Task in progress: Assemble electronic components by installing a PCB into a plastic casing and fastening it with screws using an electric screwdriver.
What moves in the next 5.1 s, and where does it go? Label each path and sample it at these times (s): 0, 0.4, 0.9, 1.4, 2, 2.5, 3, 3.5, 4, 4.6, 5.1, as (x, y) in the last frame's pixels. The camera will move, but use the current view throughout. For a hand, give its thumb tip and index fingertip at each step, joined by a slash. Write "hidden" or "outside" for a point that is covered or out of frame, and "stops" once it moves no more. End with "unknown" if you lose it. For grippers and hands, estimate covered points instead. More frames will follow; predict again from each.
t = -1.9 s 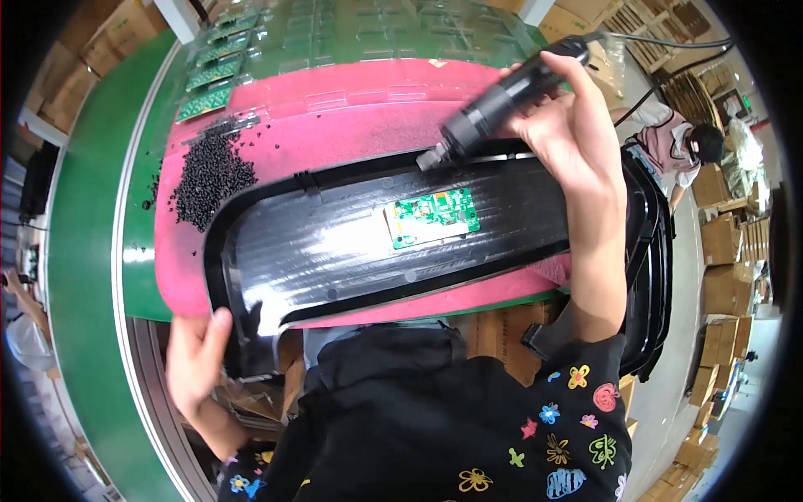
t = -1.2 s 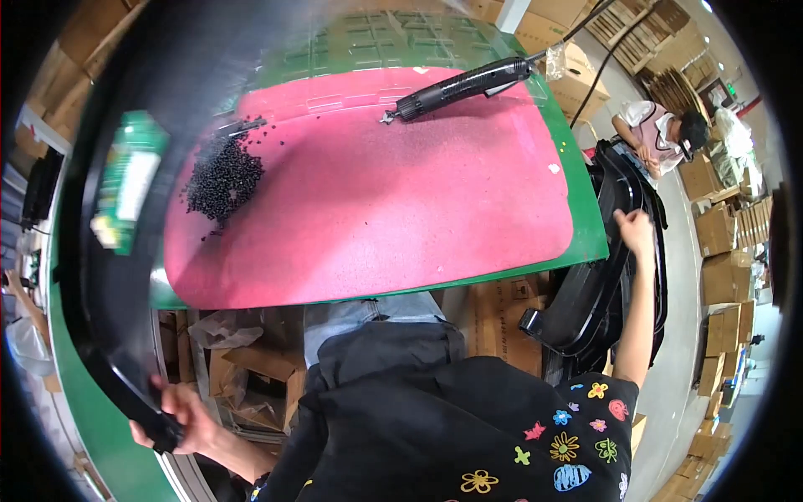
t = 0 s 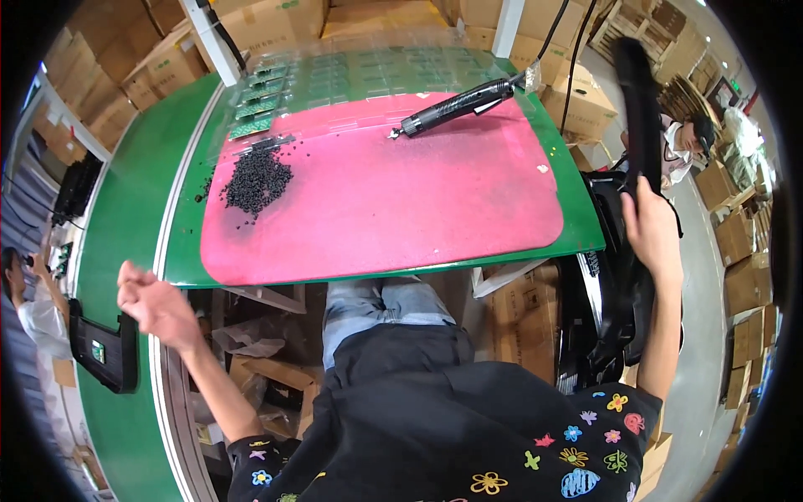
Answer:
black electric screwdriver: (458, 107) (458, 107) (458, 107) (458, 107) (458, 107) (458, 107) (458, 107) (458, 107) (445, 114) (448, 87) (435, 103)
black plastic casing: (640, 201) (437, 225) (389, 217) stops
green circuit board: (251, 127) (251, 127) (247, 134) (255, 153) (374, 152) (413, 205) (410, 197) (407, 198) (399, 189) (387, 186) (387, 186)
left hand: (141, 302)/(131, 287) (300, 242)/(306, 240) (280, 237)/(272, 231) (269, 237)/(250, 218) (341, 187)/(351, 131) (379, 233)/(382, 198) (380, 227)/(383, 190) (379, 228)/(382, 189) (377, 202)/(373, 180) (364, 154)/(362, 135) (372, 183)/(375, 180)
right hand: (627, 194)/(636, 186) (464, 268)/(464, 256) (262, 138)/(249, 116) (258, 137)/(255, 138) (398, 132)/(391, 135) (453, 228)/(447, 189) (446, 220)/(442, 180) (444, 221)/(441, 180) (464, 91)/(476, 74) (469, 36)/(438, 35) (500, 50)/(416, 35)

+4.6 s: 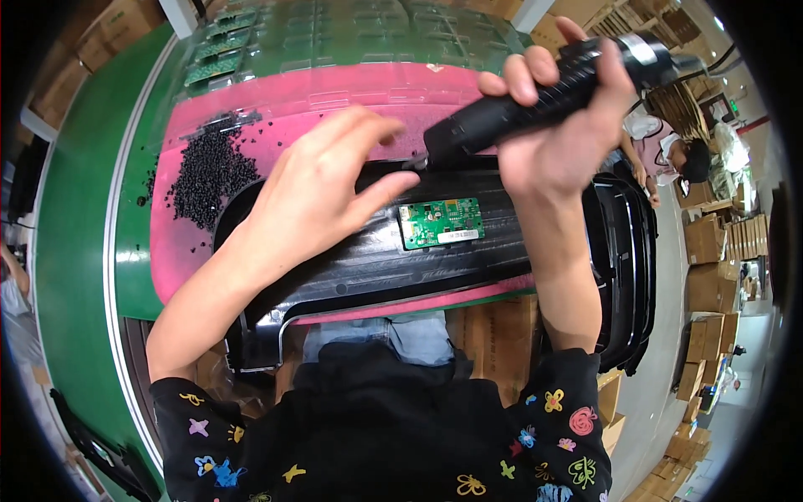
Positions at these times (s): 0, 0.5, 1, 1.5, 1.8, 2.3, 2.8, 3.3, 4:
black electric screwdriver: (546, 98) (605, 179) (604, 199) (595, 198) (597, 191) (584, 147) (570, 134) (570, 142) (535, 183)
left hand: (396, 163)/(396, 133) (412, 216)/(414, 210) (423, 234)/(415, 218) (424, 239)/(426, 219) (414, 215)/(419, 198) (412, 229)/(416, 213) (395, 239)/(394, 226) (396, 232)/(394, 223) (420, 217)/(423, 205)
right hand: (615, 55)/(557, 23) (719, 180)/(606, 46) (733, 312)/(701, 161) (695, 301)/(676, 167) (708, 276)/(657, 151) (618, 143)/(554, 113) (585, 122)/(531, 105) (580, 136)/(528, 102) (712, 286)/(642, 127)

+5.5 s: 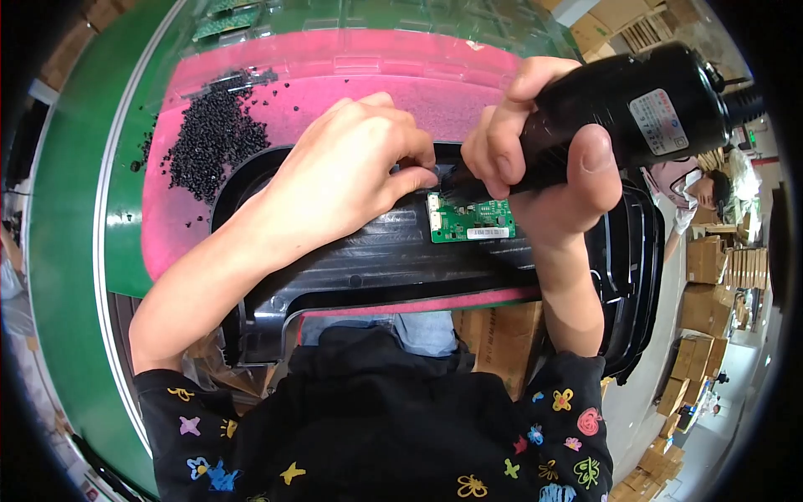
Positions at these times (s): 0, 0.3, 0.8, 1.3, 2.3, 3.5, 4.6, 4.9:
black electric screwdriver: (583, 128) (624, 211) (622, 223) (600, 213) (639, 264) (640, 195) (547, 107) (547, 107)
black plastic casing: (414, 236) (414, 236) (414, 236) (414, 236) (414, 236) (414, 236) (117, 116) (38, 236)
green circuit board: (472, 218) (472, 218) (472, 218) (472, 218) (472, 218) (472, 218) (122, 93) (44, 229)
left hand: (422, 178)/(419, 160) (439, 199)/(440, 175) (440, 211)/(445, 182) (434, 172)/(429, 163) (449, 236)/(454, 207) (383, 170)/(388, 120) (90, 380)/(105, 319) (66, 363)/(73, 317)
right hand: (601, 133)/(506, 74) (744, 321)/(712, 155) (723, 307)/(648, 155) (656, 266)/(551, 161) (722, 395)/(725, 246) (676, 219)/(615, 159) (600, 264)/(612, 255) (579, 275)/(584, 271)

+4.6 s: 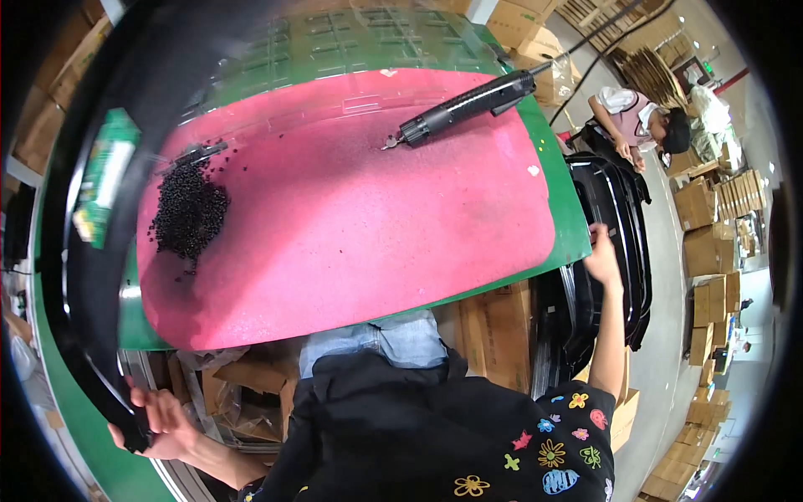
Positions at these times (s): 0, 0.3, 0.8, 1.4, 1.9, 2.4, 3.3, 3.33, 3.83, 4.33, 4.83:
black plastic casing: (107, 201) (55, 303) (91, 441) stops
green circuit board: (105, 178) (54, 302) (84, 441) stops
black plastic casing: hidden hidden hidden (605, 231) (600, 251) (480, 185) (354, 241) (356, 242) (365, 245) stops
green circuit board: (179, 105) (179, 105) (179, 105) (179, 105) (179, 105) (179, 105) (166, 107) (159, 107) (217, 227) (392, 180) (391, 222)
left hand: (114, 427)/(121, 372) (90, 417)/(92, 378) (88, 391)/(91, 365) (103, 340)/(117, 323) (110, 320)/(129, 308) (167, 318)/(179, 274) (209, 295)/(208, 319) (209, 296)/(208, 320) (223, 245)/(210, 171) (349, 213)/(356, 143) (352, 259)/(355, 209)
right hand: (580, 241)/(590, 229) (564, 258)/(568, 253) (565, 262)/(565, 247) (560, 247)/(560, 239) (610, 256)/(618, 249) (584, 263)/(588, 251) (177, 134)/(182, 106) (176, 132)/(179, 104) (320, 207)/(262, 198) (447, 206)/(448, 145) (437, 242)/(429, 196)

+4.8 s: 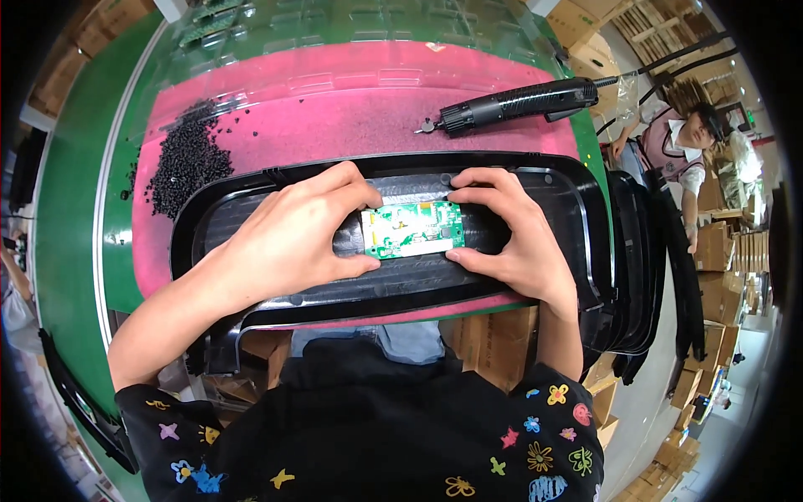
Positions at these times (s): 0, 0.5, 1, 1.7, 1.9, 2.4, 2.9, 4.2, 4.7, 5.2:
black electric screwdriver: (517, 104) (517, 104) (517, 104) (479, 35) (519, 55) (629, 318) (584, 331) (586, 267) (580, 156) (563, 117)
green circuit board: (413, 230) (408, 229) (387, 230) (387, 230) (387, 230) (387, 230) (387, 230) (399, 222) stops
left hand: (362, 260)/(372, 203) (356, 263)/(366, 205) (198, 146)/(203, 116) (174, 161)/(176, 152) (200, 156)/(204, 146) (364, 207)/(368, 208) (374, 253)/(362, 221) (364, 234)/(381, 215) (361, 253)/(375, 237) (359, 245)/(372, 231)
right hand: (459, 252)/(459, 200) (457, 255)/(453, 199) (525, 203)/(551, 130) outside (634, 10)/outside unknown

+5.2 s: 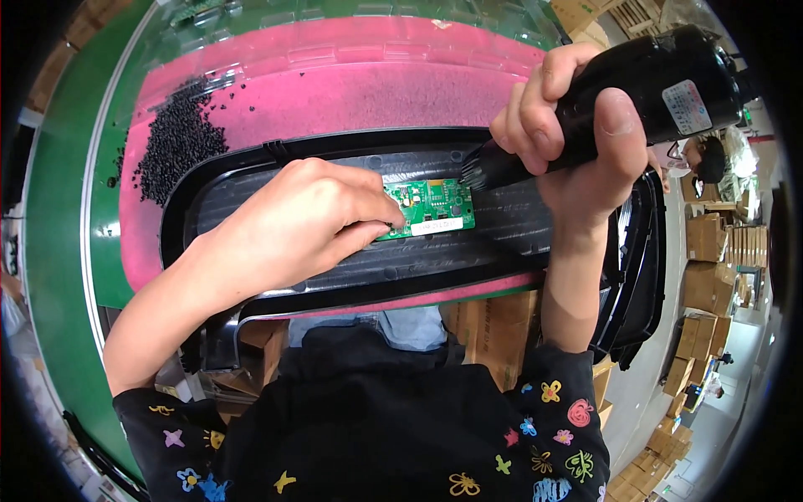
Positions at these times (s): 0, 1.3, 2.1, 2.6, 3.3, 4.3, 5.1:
black electric screwdriver: (602, 110) (587, 196) (514, 107) (535, 121) (561, 205) (469, 191) (512, 114)
green circuit board: (427, 208) (401, 217) stops
left hand: (377, 233)/(392, 219) (376, 199)/(385, 175) (352, 184)/(351, 170) (352, 190)/(348, 177) (372, 201)/(371, 186) (356, 201)/(367, 182) (360, 199)/(372, 180)
right hand: (619, 97)/(538, 79) (765, 320)/(696, 150) (628, 89)/(462, 61) (668, 102)/(479, 51) (744, 270)/(547, 121) (563, 384)/(404, 148) (673, 101)/(465, 62)

